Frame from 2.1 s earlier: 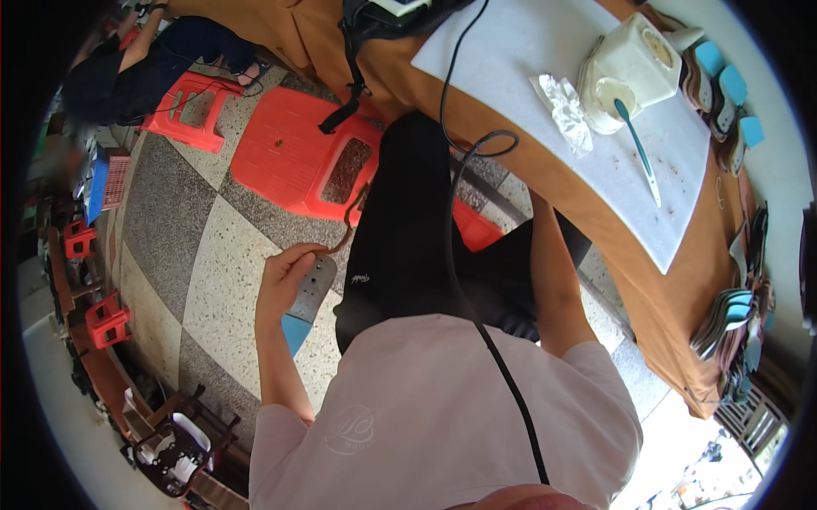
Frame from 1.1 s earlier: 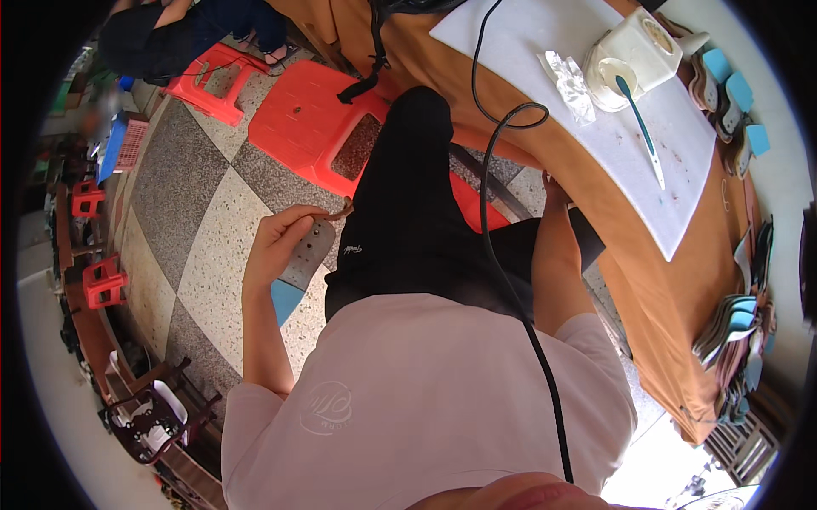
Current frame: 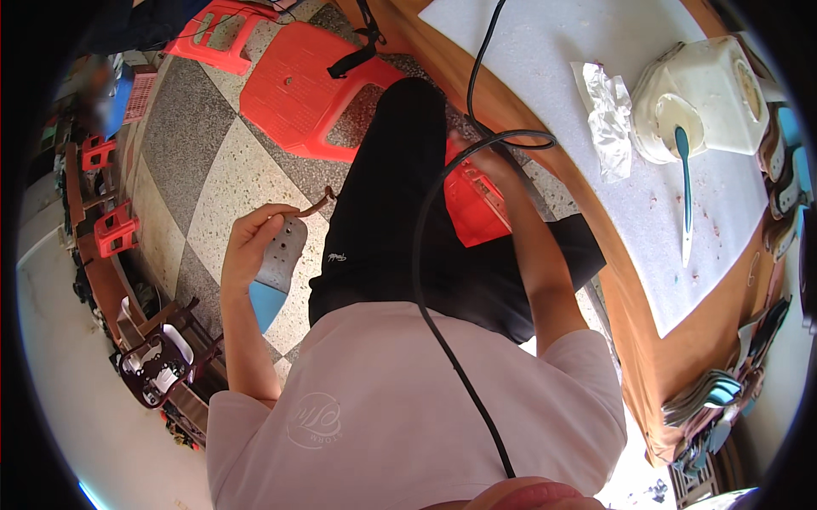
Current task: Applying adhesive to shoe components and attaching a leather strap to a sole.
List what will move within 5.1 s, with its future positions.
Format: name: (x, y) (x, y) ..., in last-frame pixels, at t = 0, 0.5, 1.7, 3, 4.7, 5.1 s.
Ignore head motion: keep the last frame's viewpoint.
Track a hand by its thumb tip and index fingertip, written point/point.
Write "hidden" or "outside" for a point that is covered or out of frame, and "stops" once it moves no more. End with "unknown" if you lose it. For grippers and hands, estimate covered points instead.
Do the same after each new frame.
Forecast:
grey and blue insole with brown leather strap: (277, 268) (273, 239) (292, 270) (302, 244) (323, 149) (282, 150)
red plastic stool: (475, 201) (473, 208) (481, 244) stops
left hand: (282, 218)/(297, 214) (287, 181)/(302, 181) (293, 220)/(310, 214) (313, 208)/(328, 203) (371, 91)/(394, 94) (339, 72)/(388, 63)
right hand: (457, 141)/(457, 143) (437, 188)/(437, 178) unknown

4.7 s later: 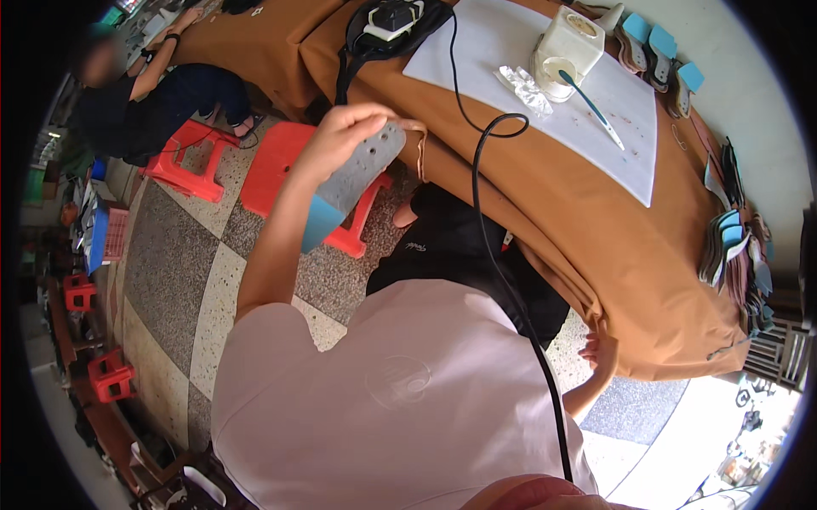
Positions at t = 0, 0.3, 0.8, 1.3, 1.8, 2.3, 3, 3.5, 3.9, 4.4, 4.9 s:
grey and blue insole with brown leather strap: (352, 178) (345, 149) (371, 74) (400, 115) (426, 28) outside (491, 28) stops
black bag with a device strapped on top: (391, 25) (391, 25) (391, 25) (391, 25) (391, 25) (391, 25) (391, 25) (391, 25) (396, 31) (396, 36) (378, 47)
left hand: (386, 120)/(398, 124) (394, 81)/(412, 80) (414, 33)/(429, 41) (454, 77)/(461, 57) (396, 32)/(410, 16) (430, 32)/(434, 30) (488, 47)/(498, 71) (346, 8)/(344, 22) (375, 3)/(380, 24) (391, 5)/(395, 31) (372, 22)/(381, 46)
right hand: (606, 320)/(594, 327) (646, 231)/(634, 221) (519, 80)/(504, 67) (450, 93)/(451, 88) (476, 2)/(468, 7) outside outside (432, 14)/(439, 47) (442, 20)/(439, 40) (436, 16)/(427, 44) (416, 14)/(399, 41)

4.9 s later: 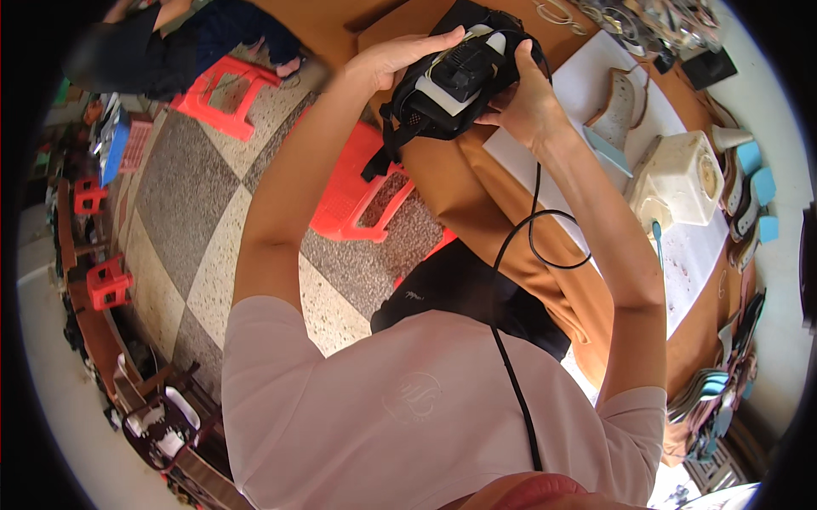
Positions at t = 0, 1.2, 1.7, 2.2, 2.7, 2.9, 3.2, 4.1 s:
black bag with a device strapped on top: (460, 74) (328, 176) (334, 167) (332, 175) stops
red plastic stool: (355, 185) (355, 185) (355, 185) (355, 185) (349, 185) (350, 184) (347, 188) (384, 223)
left hand: (462, 32)/(464, 55) (309, 172)/(320, 170) (309, 155)/(321, 160) (326, 227)/(334, 225) (342, 179)/(357, 172) (347, 180)/(363, 176) (353, 187)/(376, 186) (431, 115)/(432, 105)
right hand: (525, 41)/(490, 58) (339, 132)/(330, 158) (346, 132)/(347, 155) unknown

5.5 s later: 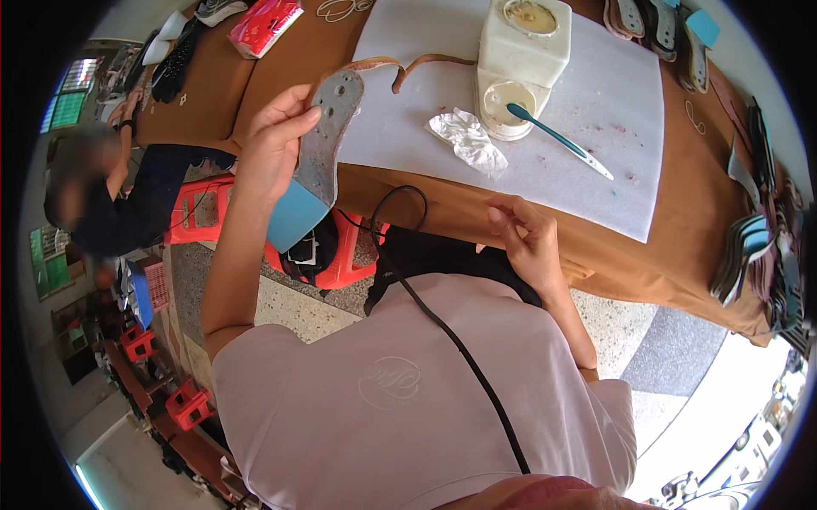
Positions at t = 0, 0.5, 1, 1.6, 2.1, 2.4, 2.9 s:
grey and blue insole with brown leather strap: (317, 159) (351, 156) (294, 159) (356, 165) (372, 171) (379, 171) (392, 180)
left hand: (313, 108)/(326, 85) (376, 122)/(394, 106) (336, 129)/(355, 117) (437, 164)/(444, 156) (457, 179)/(459, 177) (475, 180)/(468, 179) (483, 193)/(476, 191)
right hand: (494, 213)/(491, 204) (493, 181)/(505, 153) (481, 205)/(474, 165) (479, 200)/(487, 182) (500, 212)/(497, 206) (499, 215)/(500, 212) (508, 215)/(499, 218)

